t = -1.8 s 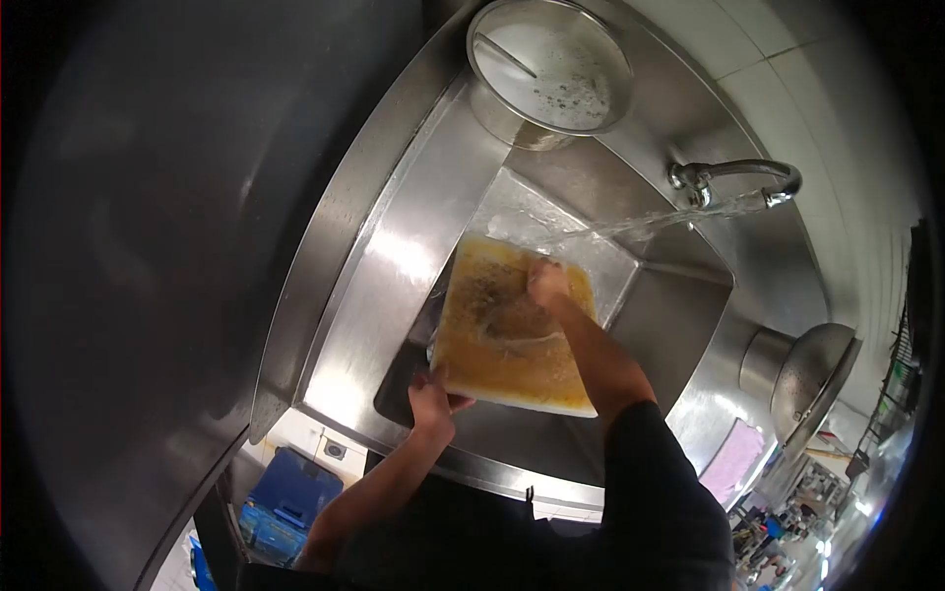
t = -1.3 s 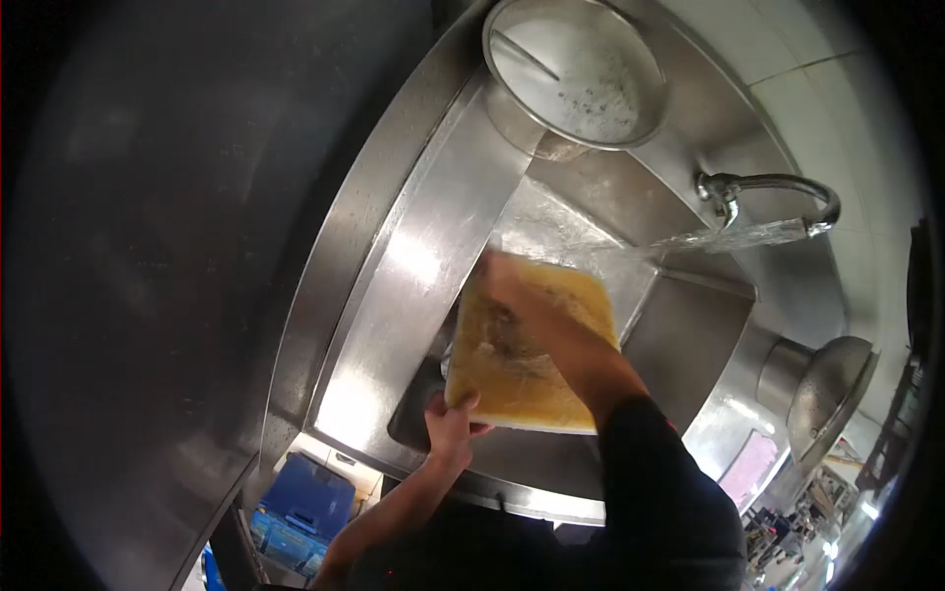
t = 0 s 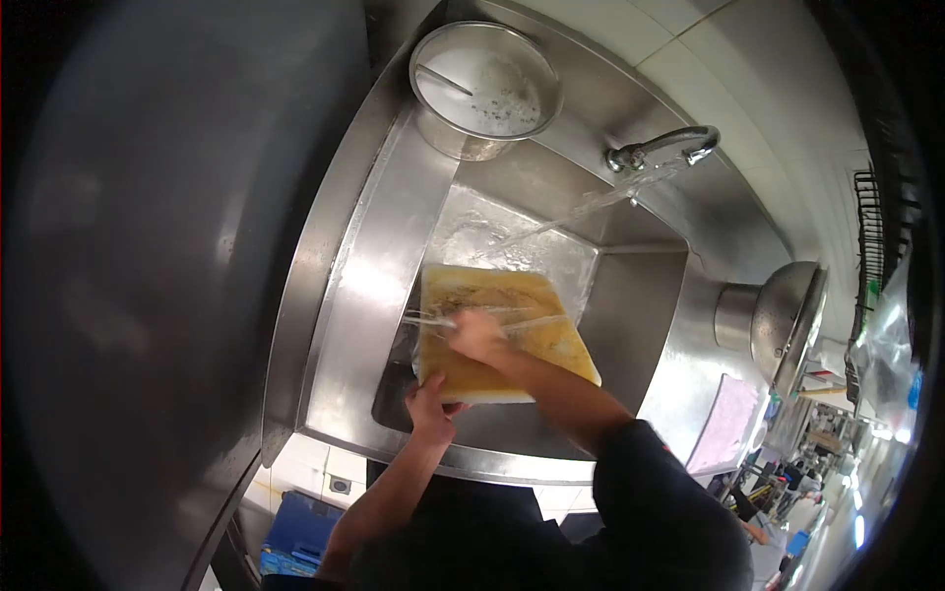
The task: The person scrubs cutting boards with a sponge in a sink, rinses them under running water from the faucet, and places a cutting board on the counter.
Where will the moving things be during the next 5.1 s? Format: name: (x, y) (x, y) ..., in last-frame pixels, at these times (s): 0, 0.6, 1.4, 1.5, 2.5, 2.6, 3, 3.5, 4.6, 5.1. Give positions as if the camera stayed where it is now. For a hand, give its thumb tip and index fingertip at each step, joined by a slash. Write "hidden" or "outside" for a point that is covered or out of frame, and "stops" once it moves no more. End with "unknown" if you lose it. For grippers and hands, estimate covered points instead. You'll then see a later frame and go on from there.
white cutting board with a yellow-stained side: (499, 334) (498, 333) (502, 329) (500, 327) (500, 318) (493, 318) (501, 290) (518, 263) (534, 241) (558, 246)
green scouring sponge: hidden (578, 352) (571, 334) hidden hidden hidden hidden (447, 237) hidden (579, 248)
left hand: (440, 372)/(442, 371) (435, 368)/(444, 367) (434, 364)/(446, 362) (434, 364)/(444, 362) (436, 365)/(447, 365) (435, 365)/(448, 365) (446, 339)/(453, 343) (453, 299)/(463, 306) (464, 200)/(473, 193) (491, 189)/(496, 183)
right hand: (464, 329)/(474, 325) (554, 357)/(558, 358) (549, 336)/(549, 334) (506, 342)/(506, 338) (437, 266)/(441, 264) (471, 275)/(475, 271) (511, 238)/(515, 234) (448, 241)/(455, 242) (547, 248)/(550, 255) (560, 229)/(563, 234)

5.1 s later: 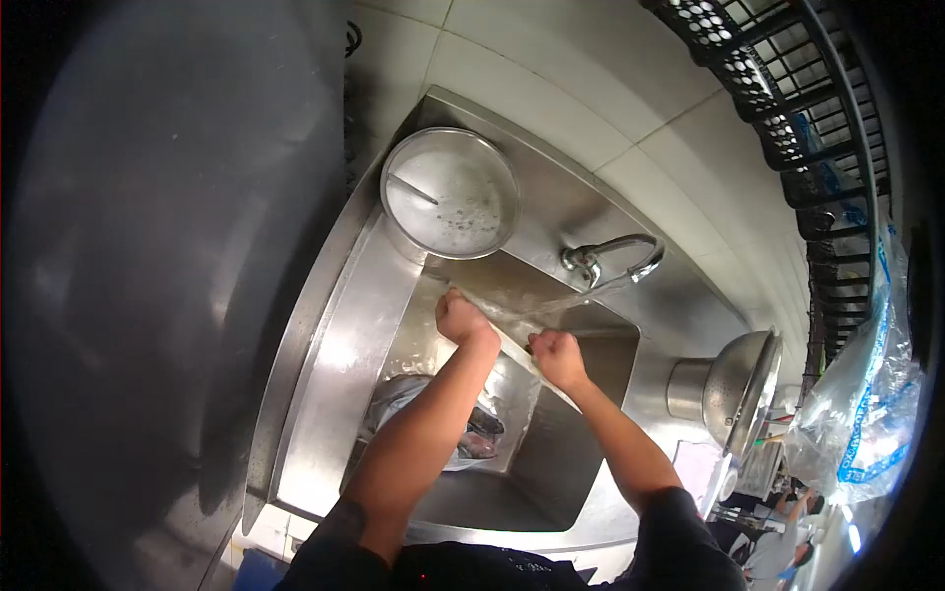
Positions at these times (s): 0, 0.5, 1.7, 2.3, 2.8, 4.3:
white cutting board with a yellow-stained side: (512, 344) (520, 341) (456, 403) (458, 390) (484, 362) (494, 405)
green scouring sponge: (532, 347) hidden (448, 335) (431, 315) (534, 385) (473, 383)
left hand: (452, 291)/(456, 284) (469, 272)/(476, 274) (410, 424)/(411, 425) (413, 411)/(414, 412) (432, 374)/(432, 376) (494, 449)/(486, 439)
right hand: (514, 331)/(517, 333) (531, 332)/(533, 334) (437, 338)/(442, 338) (423, 318)/(427, 313) (516, 386)/(518, 384) (461, 373)/(469, 363)

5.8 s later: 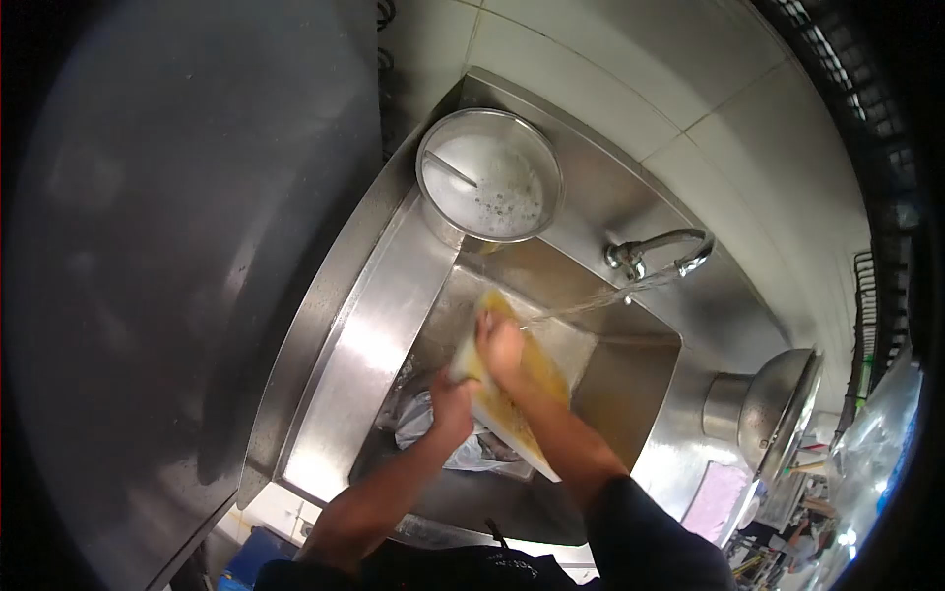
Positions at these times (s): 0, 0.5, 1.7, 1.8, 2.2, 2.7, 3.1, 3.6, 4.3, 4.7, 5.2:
white cutting board with a yellow-stained side: (517, 387) (523, 388) (522, 375) (524, 372) (529, 369) (529, 362) (521, 365) (507, 380) (487, 378) (496, 370) (484, 361)
green scouring sponge: (486, 321) (523, 282) (482, 332) (466, 305) (462, 320) (484, 313) (486, 309) (456, 354) hidden hidden hidden
left hand: (475, 380)/(468, 358) (528, 470)/(507, 432) (455, 332)/(497, 332) (456, 330)/(497, 333) (452, 339)/(492, 342) (461, 335)/(496, 342) (478, 380)/(477, 383) (469, 416)/(476, 416) (449, 424)/(456, 421) (458, 414)/(464, 411) (440, 393)/(446, 388)
right hand: (485, 317)/(492, 322) (507, 278)/(519, 276) (487, 341)/(478, 328) (482, 327)/(471, 314) (483, 347)/(476, 338) (481, 315)/(486, 319) (480, 308)/(488, 313) (457, 341)/(457, 345) (456, 306)/(457, 307) (449, 350)/(452, 348) (471, 317)/(475, 316)

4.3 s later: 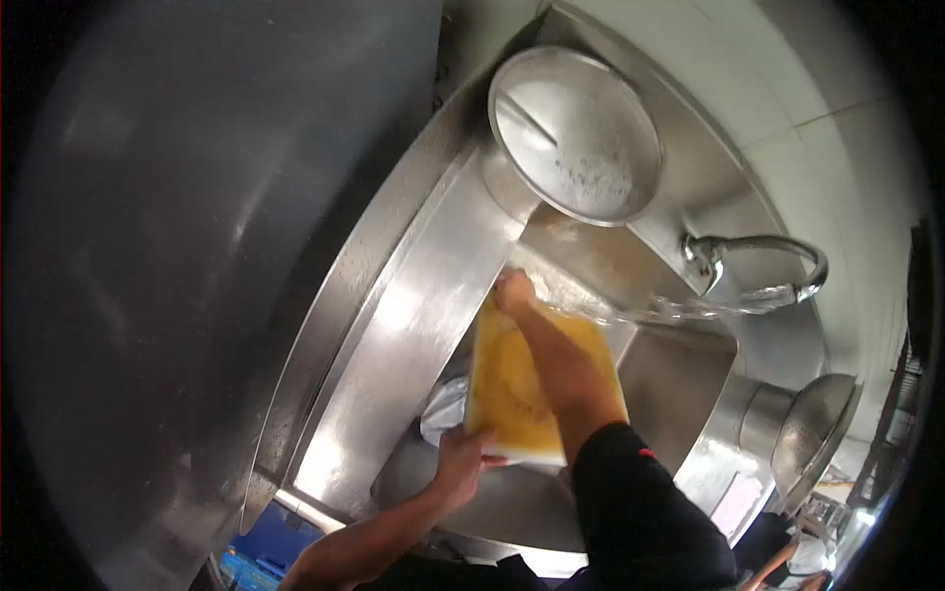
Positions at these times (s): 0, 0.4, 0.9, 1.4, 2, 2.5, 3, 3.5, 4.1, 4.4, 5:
white cutting board with a yellow-stained side: (540, 378) (552, 371) (540, 361) (569, 340) (615, 341) (589, 345) (578, 325) (585, 335) (580, 368) (644, 343) (665, 362)
green scouring sponge: hidden hidden hidden hidden hidden hidden hidden (583, 288) (635, 384) (665, 326) (605, 479)
left hand: (493, 431)/(498, 425) (504, 421)/(510, 415) (486, 398)/(492, 389) (498, 348)/(499, 349) (552, 274)/(550, 290) (545, 287)/(542, 304) (535, 301)/(529, 314) (533, 300)/(532, 307) (517, 344)/(519, 345) (637, 375)/(656, 316) (655, 368)/(655, 357)
right hand: (499, 281)/(499, 282) (494, 339)/(497, 335) (517, 297)/(520, 296) (541, 362)/(545, 356) (629, 322)/(620, 321) (590, 306)/(583, 304) (547, 285)/(551, 276) (579, 262)/(573, 260) (612, 430)/(625, 389) (645, 372)/(655, 339) (603, 485)/(618, 472)

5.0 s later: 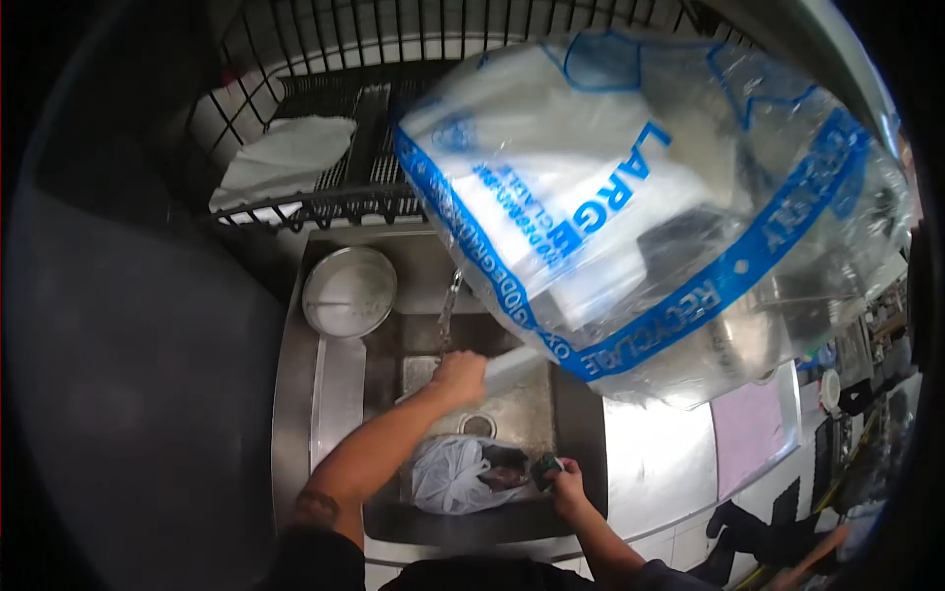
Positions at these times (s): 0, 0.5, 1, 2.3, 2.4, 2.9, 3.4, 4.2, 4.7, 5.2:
white cutting board with a yellow-stained side: (484, 369) (477, 408) (444, 408) (427, 393) (425, 388) (440, 387) (426, 404) (419, 405) (427, 393) (442, 396)
green scouring sponge: (546, 470) (537, 451) (434, 365) (383, 377) (402, 378) (501, 381) hidden hidden hidden (494, 388)
left hand: (474, 377)/(476, 371) (460, 420)/(452, 414) (465, 427)/(457, 422) (371, 395)/(404, 373) (374, 396)/(403, 373) (387, 397)/(410, 372) (378, 410)/(401, 397) (379, 425)/(399, 417) (370, 406)/(399, 383) (386, 410)/(403, 382)
right hand: (546, 475)/(556, 460) (536, 454)/(549, 440) (439, 371)/(439, 358) (390, 378)/(395, 367) (419, 387)/(422, 375) (479, 384)/(486, 376) (474, 388)/(481, 385) (475, 362)/(475, 362) (447, 392)/(455, 388) (466, 394)/(471, 393)

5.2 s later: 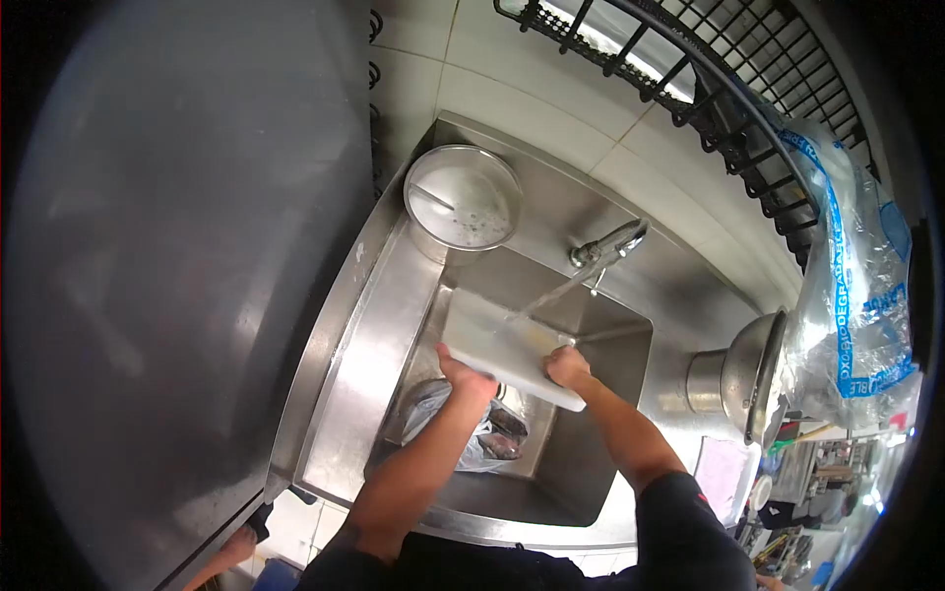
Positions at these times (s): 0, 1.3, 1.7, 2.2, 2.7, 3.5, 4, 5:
white cutting board with a yellow-stained side: (511, 349) (509, 332) (508, 327) (516, 332) (501, 338) (469, 349) (530, 332) (564, 344)
green scouring sponge: (552, 359) (554, 341) (518, 320) (536, 333) (557, 364) (537, 330) (523, 304) (476, 186)
left hand: (441, 341)/(472, 317) (442, 310)/(472, 289) (447, 303)/(475, 287) (460, 315)/(482, 303) (450, 313)/(464, 312) (429, 350)/(440, 351) (490, 308)/(498, 310) (527, 315)/(518, 321)
right hand: (524, 354)/(524, 354) (535, 339)/(536, 340) (503, 316)/(507, 321) (513, 322)/(515, 325) (542, 356)/(547, 360) (436, 300)/(443, 307) (528, 284)/(530, 281) (552, 283)/(551, 279)

